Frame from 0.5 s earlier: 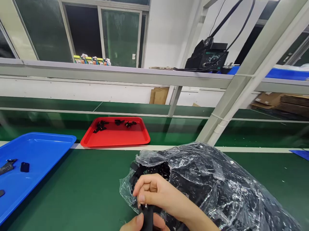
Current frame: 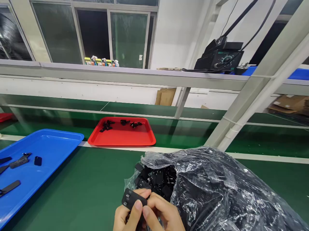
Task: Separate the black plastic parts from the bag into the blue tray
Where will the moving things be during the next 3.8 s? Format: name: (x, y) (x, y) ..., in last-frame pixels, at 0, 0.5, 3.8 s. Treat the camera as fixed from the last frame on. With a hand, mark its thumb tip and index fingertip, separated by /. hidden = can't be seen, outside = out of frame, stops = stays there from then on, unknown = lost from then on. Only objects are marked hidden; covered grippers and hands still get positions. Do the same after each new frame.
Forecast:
black plastic plate with metal prongs: (148, 208) (144, 198) hidden

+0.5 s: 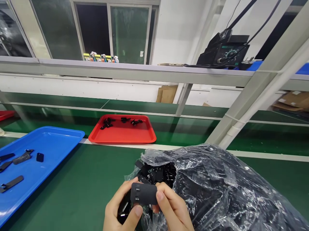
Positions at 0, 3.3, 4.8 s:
black plastic plate with metal prongs: (144, 194) hidden (47, 149)
left hand: (143, 200)/(139, 181) (119, 186)/(124, 177) (40, 165)/(43, 157)

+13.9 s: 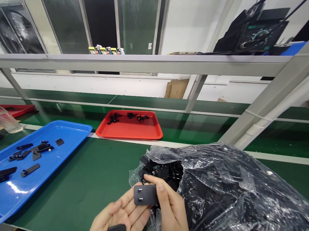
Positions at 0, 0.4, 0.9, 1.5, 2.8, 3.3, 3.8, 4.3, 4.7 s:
black plastic plate with metal prongs: (146, 195) (143, 194) (146, 195) (144, 195) (63, 152) hidden hidden hidden hidden
black plastic plate with metal prongs: hidden (111, 229) (120, 230) (111, 230) (52, 180) (101, 189) (121, 209) (150, 177) (162, 185)
black plastic plate with metal prongs: hidden hidden hidden hidden (60, 181) (110, 199) (126, 221) (147, 189) (146, 200)
right hand: (158, 178)/(143, 178) (157, 184)/(148, 180) (148, 189)/(144, 190) (154, 187)/(144, 181) unknown

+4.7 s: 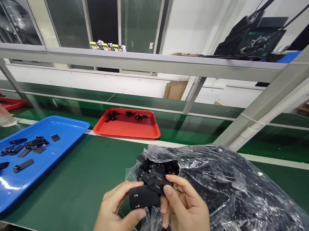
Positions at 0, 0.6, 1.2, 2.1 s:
black plastic plate with metal prongs: (160, 183) (157, 179) (134, 170) (133, 173)
black plastic plate with metal prongs: (143, 197) (139, 197) (125, 183) (129, 186)
left hand: (145, 211)/(140, 188) (132, 206)/(133, 177) (125, 188)/(125, 168) (124, 191)/(123, 167)
right hand: (164, 182)/(162, 177) (164, 186)/(163, 166) (137, 176)/(136, 161) (138, 179)/(136, 163)

